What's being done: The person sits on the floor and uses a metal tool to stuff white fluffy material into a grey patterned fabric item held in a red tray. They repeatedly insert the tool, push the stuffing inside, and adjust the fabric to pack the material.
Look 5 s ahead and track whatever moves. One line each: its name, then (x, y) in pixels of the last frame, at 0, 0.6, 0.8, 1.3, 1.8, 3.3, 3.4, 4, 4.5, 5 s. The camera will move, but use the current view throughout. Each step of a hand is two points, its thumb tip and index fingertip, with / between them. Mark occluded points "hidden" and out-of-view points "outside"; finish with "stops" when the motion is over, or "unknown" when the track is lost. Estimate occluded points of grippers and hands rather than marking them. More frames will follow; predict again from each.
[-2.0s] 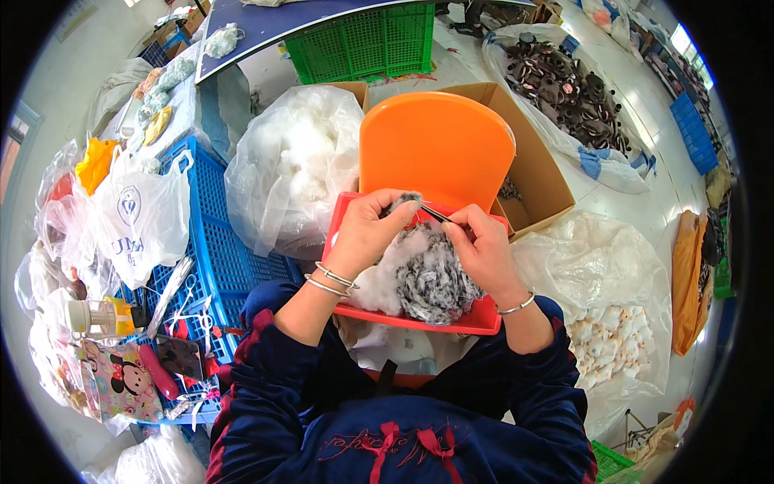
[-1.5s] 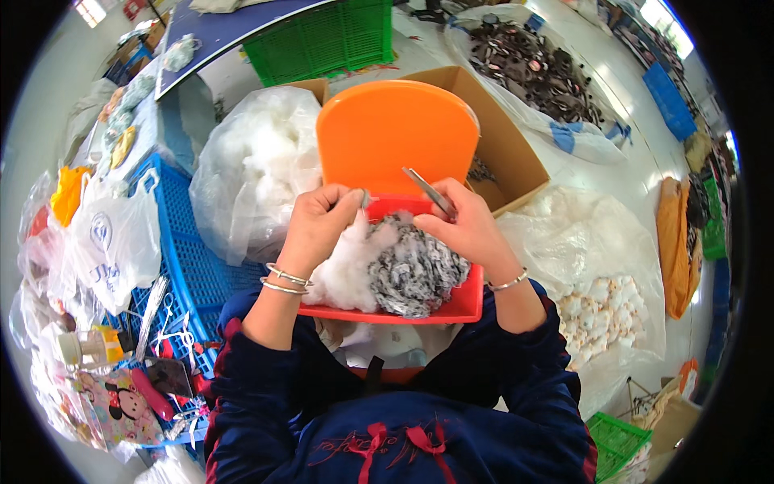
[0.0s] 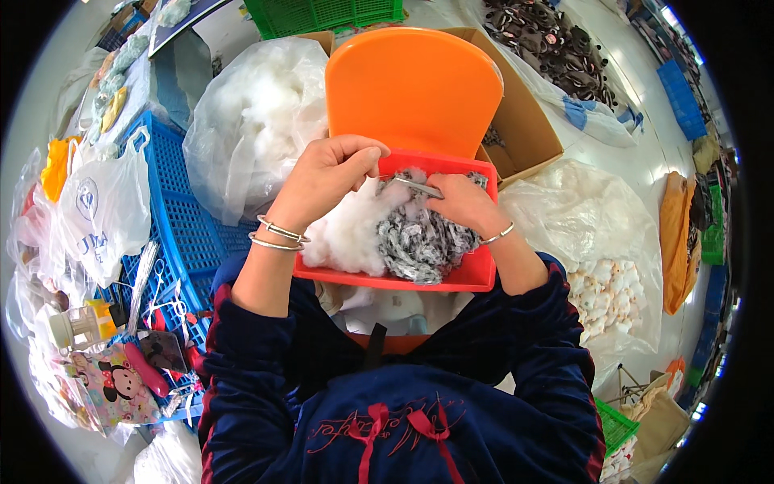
metal tweezers: (418, 186) (400, 224) (421, 187) (497, 139) (496, 147) (430, 165) (430, 165) (433, 168) (420, 172) (404, 161)
grey patterned fabric tube: hidden hidden hidden (440, 188) (404, 140) (371, 124) (371, 124) (376, 123) (383, 138) (364, 114)
left hand: (375, 154)/(384, 159) (375, 154)/(384, 160) (378, 158)/(387, 162) (419, 233)/(410, 233) (411, 168)/(421, 176) (388, 150)/(399, 149) (389, 150)/(399, 149) (391, 153)/(394, 167) (400, 157)/(400, 173) (378, 134)/(394, 147)
right hand: (430, 202)/(436, 195) (417, 238)/(414, 224) (431, 215)/(428, 208) (458, 168)/(454, 157) (452, 164)/(445, 167) (448, 176)/(451, 177) (448, 176)/(453, 177) (452, 178)/(458, 178) (434, 182)/(439, 185) (418, 177)/(422, 179)

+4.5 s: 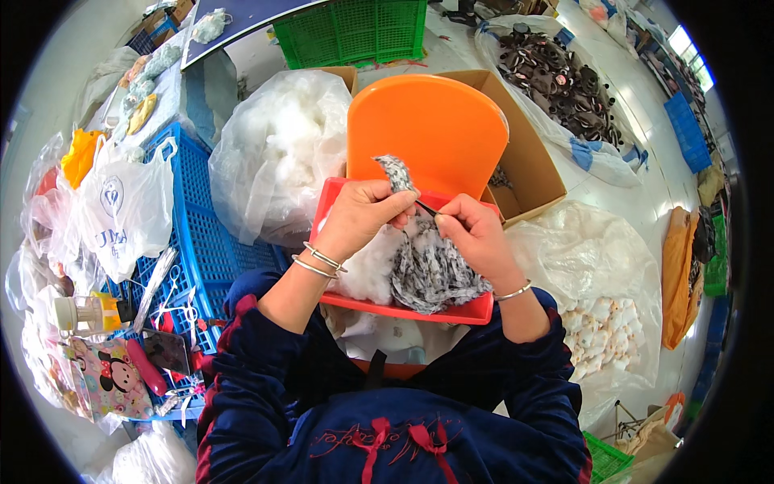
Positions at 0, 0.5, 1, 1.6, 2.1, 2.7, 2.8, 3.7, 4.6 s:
metal tweezers: (429, 211) (415, 200) (414, 199) (444, 176) (427, 212) (462, 191) (453, 190) (425, 204) (432, 213)
grey patterned fabric tube: (398, 178) (382, 155) (370, 150) (334, 137) (396, 186) (393, 188) (390, 186) (374, 150) (399, 164)
left hand: (412, 196)/(411, 211) (394, 175)/(407, 187) (399, 181)/(406, 187) (364, 155)/(368, 169) (404, 205)/(399, 225) (401, 203)/(396, 222) (397, 205)/(394, 224) (358, 166)/(367, 186) (383, 185)/(379, 212)
right hand: (441, 221)/(445, 224) (427, 215)/(431, 218) (422, 209)/(424, 212) (448, 199)/(452, 200) (429, 232)/(434, 224) (451, 215)/(456, 217) (444, 209)/(444, 213) (406, 233)/(401, 217) (439, 221)/(438, 220)

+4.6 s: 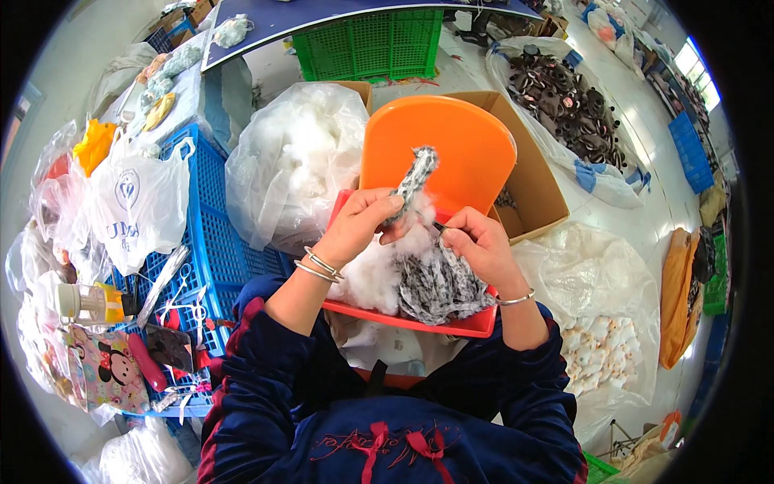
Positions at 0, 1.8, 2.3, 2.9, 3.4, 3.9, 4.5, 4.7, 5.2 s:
metal tweezers: (441, 227) (448, 224) (445, 219) (441, 214) (443, 218) (443, 215) (443, 210) (443, 209) (456, 198)
grey patterned fabric tube: (414, 180) (399, 177) (404, 185) (378, 176) (398, 189) (410, 200) (415, 201) (385, 177) (445, 225)
tuft of white stuffing: (415, 230) (425, 225) (435, 225) (410, 213) (432, 232) (429, 236) (428, 233) (402, 206) hidden
left hand: (398, 199)/(393, 224) (414, 202)/(408, 222) (427, 210)/(417, 234) (402, 191)/(394, 210) (422, 205)/(410, 231) (427, 211)/(421, 225) (428, 211)/(423, 227) (394, 182)/(402, 191) (441, 244)/(438, 261)
right hand: (448, 235)/(447, 235) (453, 233)/(457, 232) (447, 228)/(447, 229) (458, 229)/(467, 225) (450, 228)/(457, 229) (444, 229)/(448, 232) (440, 230)/(443, 231) (457, 226)/(460, 226) (452, 221)/(449, 222)

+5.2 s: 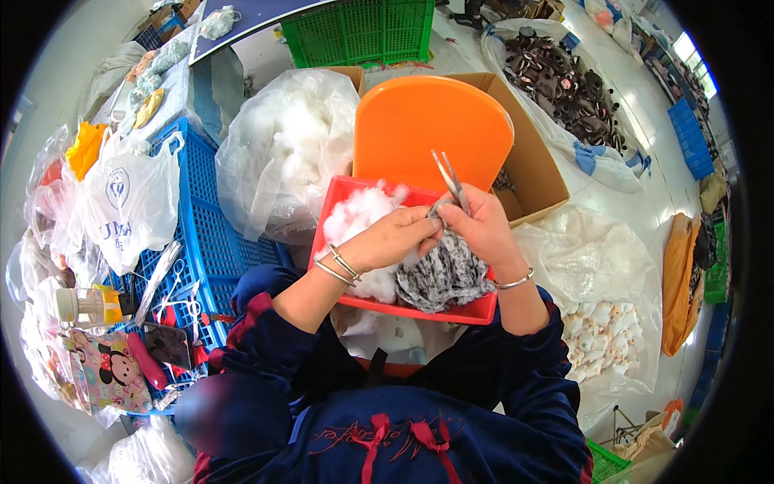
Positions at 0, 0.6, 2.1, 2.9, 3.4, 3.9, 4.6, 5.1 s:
metal tweezers: (451, 180) (514, 153) (441, 178) (440, 193) (444, 194) (442, 201) stops
grey patterned fabric tube: (440, 208) (463, 196) (408, 187) (405, 183) (404, 184) (407, 193) (398, 200) (399, 201)
tuft of white stuffing: hidden hidden (419, 169) (415, 183) (419, 182) (418, 190) stops
left hand: (437, 228)/(434, 246) (435, 213)/(434, 216) (407, 187)/(420, 190) (403, 181)/(412, 178) (402, 179)/(412, 183) (408, 186)/(414, 195) (402, 183)/(405, 199) (404, 184)/(408, 200)
right hand: (447, 205)/(445, 206) (493, 174)/(489, 180) (458, 196)/(449, 201) (453, 210)/(457, 207) (457, 208)/(464, 209) (454, 213)/(461, 211) (465, 216)/(473, 205) (462, 214)/(471, 212)

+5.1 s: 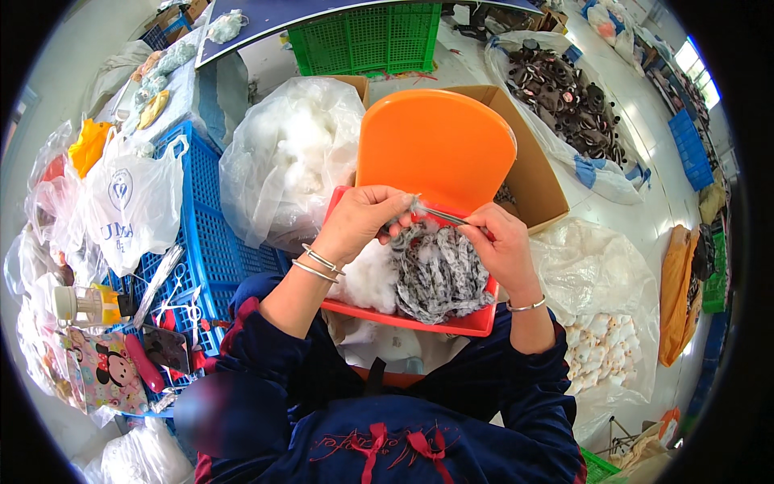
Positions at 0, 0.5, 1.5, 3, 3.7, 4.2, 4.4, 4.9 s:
metal tweezers: (447, 217) (444, 222) (440, 225) (448, 220) (446, 222) (467, 189) (459, 190) (584, 168)
grey patterned fabric tube: (403, 214) (403, 229) (403, 234) (403, 218) (424, 227) (435, 220) (433, 228) (555, 159)
left hand: (408, 197)/(412, 213) (416, 203)/(416, 222) (417, 206)/(419, 227) (411, 199)/(415, 221) (420, 212)/(422, 235) (425, 221)/(419, 242) (424, 223)/(415, 248) (413, 207)/(406, 230)
right hand: (465, 228)/(474, 226) (457, 233)/(465, 228) (455, 235)/(463, 232) (462, 232)/(470, 230) (446, 235)/(445, 224) (453, 214)/(451, 215) (451, 222)/(450, 221) (576, 177)/(576, 177)

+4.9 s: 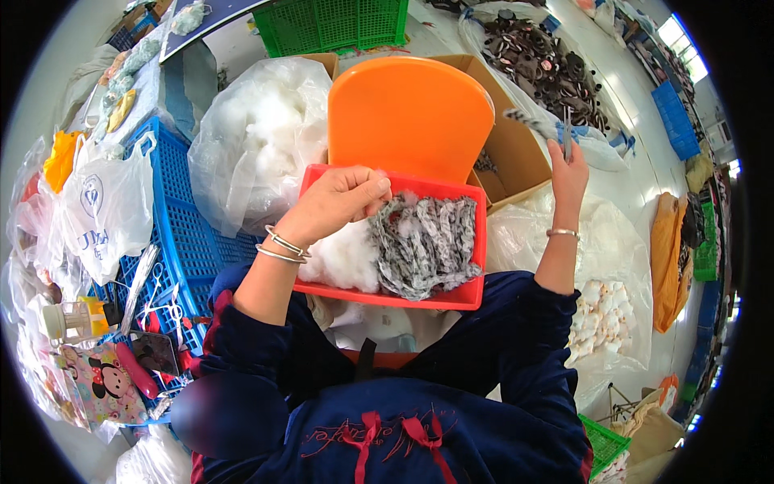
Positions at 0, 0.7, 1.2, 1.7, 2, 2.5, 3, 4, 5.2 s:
metal tweezers: (567, 133) (420, 208) (427, 180) (433, 161) (432, 161) (430, 169) (413, 184) (420, 185) (411, 194)
grey patterned fabric tube: hidden hidden (411, 205) (385, 158) (387, 167) (389, 173) (361, 154) (363, 154) (373, 164)
left hand: (386, 180)/(382, 204) (380, 180)/(378, 197) (401, 211)/(408, 192) (403, 190)/(402, 211) (406, 192)/(398, 214) (406, 194)/(410, 201) (382, 167)/(388, 169) (383, 168)/(392, 171) (394, 174)/(393, 193)
right hand: (559, 142)/(559, 142) (432, 223)/(442, 218) (426, 218)/(426, 208) (430, 187)/(422, 194) (424, 189)/(419, 196) (419, 198)/(420, 202) (433, 201)/(434, 200) (440, 201)/(444, 200) (425, 206)/(429, 209)

